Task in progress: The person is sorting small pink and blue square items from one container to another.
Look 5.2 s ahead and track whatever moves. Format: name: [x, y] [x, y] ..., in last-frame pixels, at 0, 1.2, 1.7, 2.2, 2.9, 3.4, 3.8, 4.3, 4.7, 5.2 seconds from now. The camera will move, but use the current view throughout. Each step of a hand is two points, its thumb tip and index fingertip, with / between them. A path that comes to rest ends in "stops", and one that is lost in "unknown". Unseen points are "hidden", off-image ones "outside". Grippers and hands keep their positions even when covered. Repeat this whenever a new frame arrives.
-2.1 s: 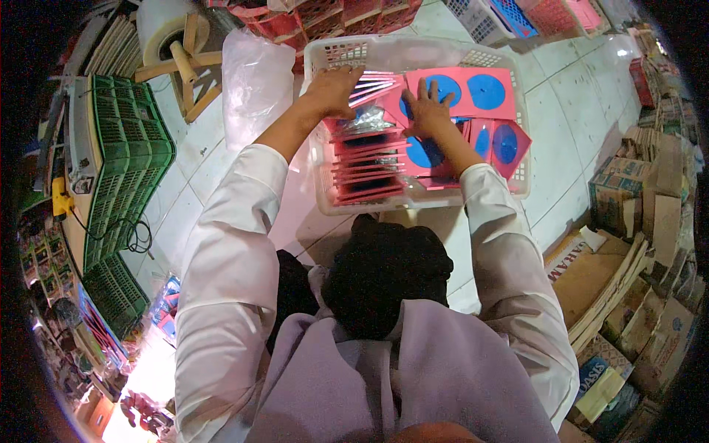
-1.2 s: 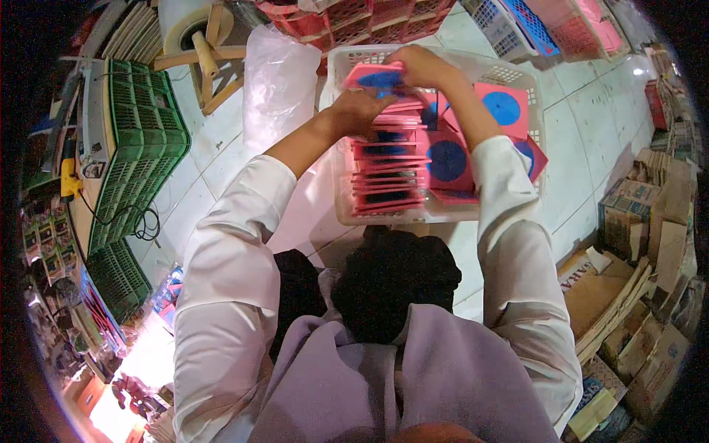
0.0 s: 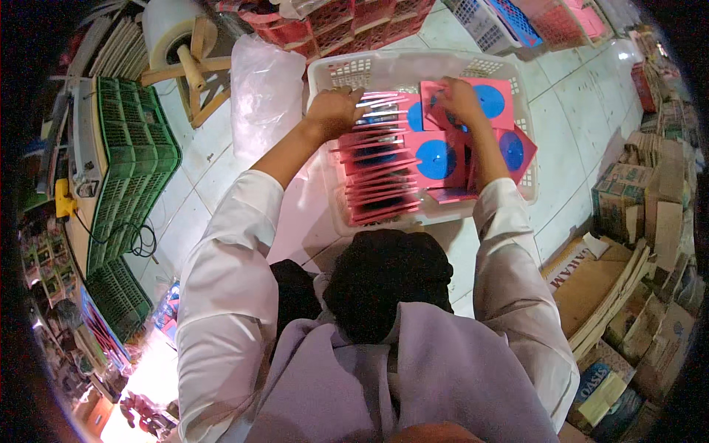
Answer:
pink tile with blue circle: [485, 102] [368, 86] [359, 84] hidden hidden hidden hidden hidden hidden hidden
few pink tiles with blue circles: hidden [459, 110] [461, 108] [480, 80] [441, 80] [383, 142] [386, 186] [383, 148] hidden hidden
pink tile with blue circle: [434, 158] [434, 158] [434, 158] [434, 158] [434, 158] [434, 158] [434, 158] [434, 158] [433, 158] [448, 107]
left hand: [367, 108]/[358, 93] [352, 93]/[347, 92] [389, 118]/[388, 87] [379, 116]/[364, 74] [366, 114]/[357, 59] [355, 156]/[362, 125] [342, 206]/[370, 180] [369, 215]/[376, 177] [385, 171]/[381, 146] [354, 176]/[349, 156]
right hand: [431, 97]/[436, 82] [369, 76]/[364, 70] [427, 108]/[444, 79] [495, 89]/[495, 70] [469, 85]/[464, 63] [409, 149]/[407, 130] [421, 196]/[422, 183] [408, 144]/[407, 136] [430, 148]/[436, 114] [469, 112]/[470, 97]

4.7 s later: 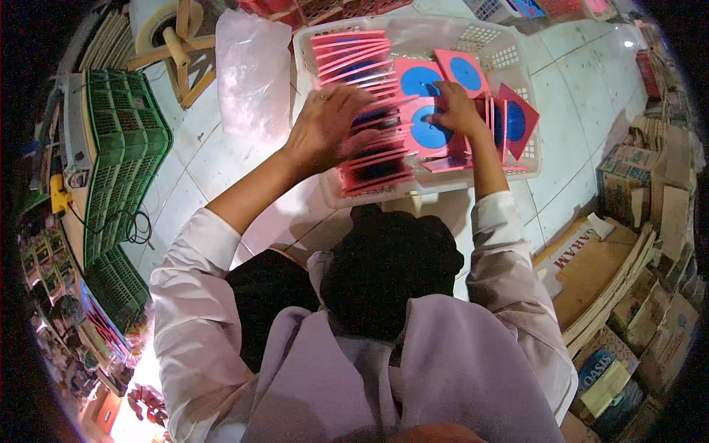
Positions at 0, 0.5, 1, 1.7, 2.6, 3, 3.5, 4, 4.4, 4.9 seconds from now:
pink tile with blue circle: [430, 126] [444, 70] [340, 76] [341, 80] [358, 74] hidden hidden hidden hidden hidden
pink tile with blue circle: [420, 81] [420, 81] [420, 81] [420, 81] [420, 81] [417, 70] [410, 58] [409, 44] [409, 44] hidden
pink tile with blue circle: [463, 73] [463, 73] [463, 73] [463, 73] [463, 73] [463, 73] [463, 73] [461, 68] [455, 58] [431, 47]
left hand: [377, 136]/[372, 110] [347, 146]/[341, 125] [371, 156]/[375, 107] [363, 127]/[357, 95] [348, 118]/[367, 90] [342, 115]/[373, 88] [366, 77]/[374, 70] [364, 77]/[376, 52] [386, 132]/[400, 87] [395, 145]/[413, 99]
right hand: [428, 117]/[433, 82] [467, 77]/[468, 62] [359, 66]/[354, 62] [359, 71]/[358, 67] [384, 48]/[386, 38] [420, 87]/[414, 73] [411, 44]/[399, 38] [441, 60]/[453, 56] [470, 56]/[460, 43] [456, 92]/[446, 68]

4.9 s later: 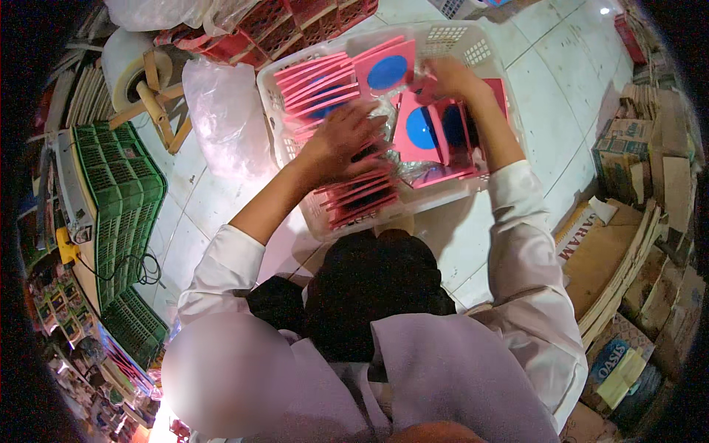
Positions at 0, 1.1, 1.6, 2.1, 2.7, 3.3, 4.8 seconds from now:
stack of pink tiles with blue circles: [456, 131] [461, 131] [410, 90] [416, 72] [416, 71] [411, 75] [410, 65]
few pink tiles with blue circles: [421, 128] [421, 128] [421, 128] [435, 115] [428, 122] [468, 107] [409, 93]
left hand: [375, 168]/[385, 118] [437, 133]/[433, 111] [402, 104]/[389, 38] [397, 95]/[389, 64] [397, 102]/[397, 70] [397, 90]/[395, 62] [390, 98]/[403, 61]
right hand: [432, 99]/[419, 76] [466, 143]/[444, 102] [423, 93]/[409, 76] [425, 100]/[442, 58] [421, 118]/[447, 95] [476, 109]/[487, 96] [428, 67]/[445, 44]

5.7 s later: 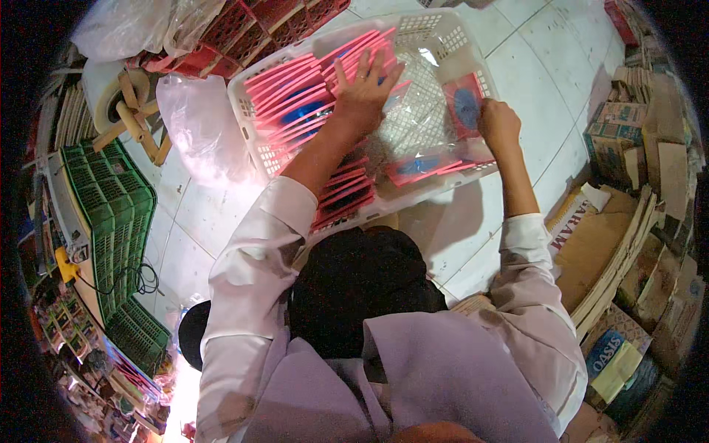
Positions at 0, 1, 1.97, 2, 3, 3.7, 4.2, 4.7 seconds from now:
pink tile with blue circle: [465, 106] [464, 111] [453, 84] [453, 86] [386, 104] hidden hidden hidden
pink tile with blue circle: [419, 167] [433, 168] [419, 143] [436, 147] hidden hidden hidden hidden
pink tile with blue circle: [463, 166] [463, 166] [463, 166] [463, 166] [449, 160] [370, 163] [318, 179] hidden
left hand: [385, 104]/[394, 63] [406, 177]/[411, 168] [338, 114]/[350, 89] [359, 122]/[371, 95] [361, 156]/[365, 149] [290, 198]/[291, 157] [288, 190]/[294, 165] [301, 185]/[268, 149]
right hand: [483, 114]/[486, 114] [470, 99]/[474, 99] [436, 76]/[423, 73] [453, 70]/[432, 74] [455, 166]/[457, 157] [421, 155]/[402, 146] [339, 179]/[325, 169] [487, 84]/[506, 83]

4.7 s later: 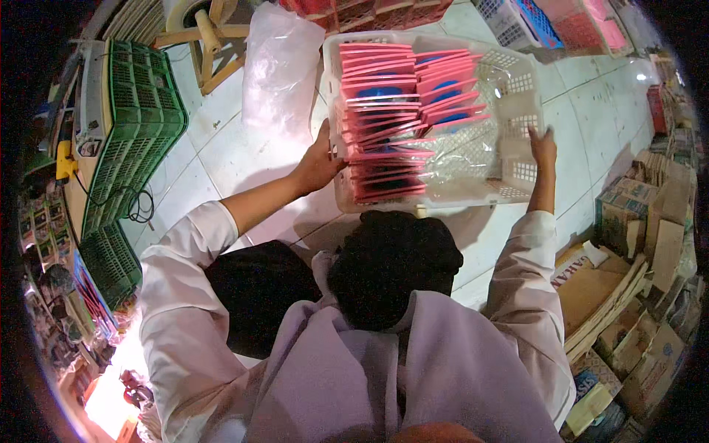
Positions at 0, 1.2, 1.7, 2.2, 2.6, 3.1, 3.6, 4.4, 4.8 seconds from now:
white plastic basket: [434, 120] [167, 260] stops
blue plastic tray: hidden hidden hidden [170, 302] [170, 302] [182, 300] [195, 279] [223, 203] [223, 203]
pink tile with blue circle: hidden [393, 83] [446, 30] [428, 36] [427, 42] stops
stack of pink tiles with blue squares: hidden hidden hidden hidden [170, 304] [170, 304] [170, 304] [223, 172] [213, 174]
left hand: [351, 158]/[328, 115] [369, 87]/[378, 49] [368, 164]/[385, 116] [178, 209]/[153, 186] [161, 252]/[146, 257] [220, 299]/[214, 302] [231, 251]/[218, 254] [215, 228]/[213, 227] [196, 240]/[185, 237]
right hand: [531, 125]/[544, 130] [406, 109]/[414, 85] [466, 72]/[459, 41] [402, 55]/[434, 22] [427, 37]/[450, 14] [285, 51]/[292, 20] [210, 219]/[203, 211] [216, 181]/[206, 147] [210, 172]/[215, 165]

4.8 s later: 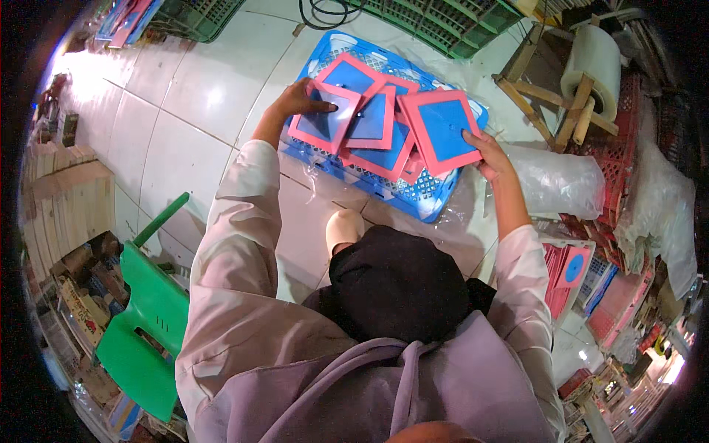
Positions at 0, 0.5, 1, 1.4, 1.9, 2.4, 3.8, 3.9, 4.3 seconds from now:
stack of pink tiles with blue squares: [445, 130] [360, 113] [403, 109] [426, 107] [573, 347] [518, 308] [530, 329] [516, 314] [511, 301]
left hand: [329, 108]/[315, 84] [335, 111]/[340, 103] [379, 136]/[381, 103] [422, 157]/[420, 117] [353, 83]/[344, 65] [310, 99]/[296, 109] [544, 316]/[561, 308] [546, 305]/[566, 300] [542, 243]/[561, 233]
right hand: [460, 135]/[456, 130] [375, 123]/[392, 107] [411, 140]/[427, 114] [448, 157]/[460, 120] [551, 360]/[567, 348] [503, 318]/[520, 311] [521, 344]/[526, 340] [508, 332]/[513, 328] [508, 307]/[538, 307]

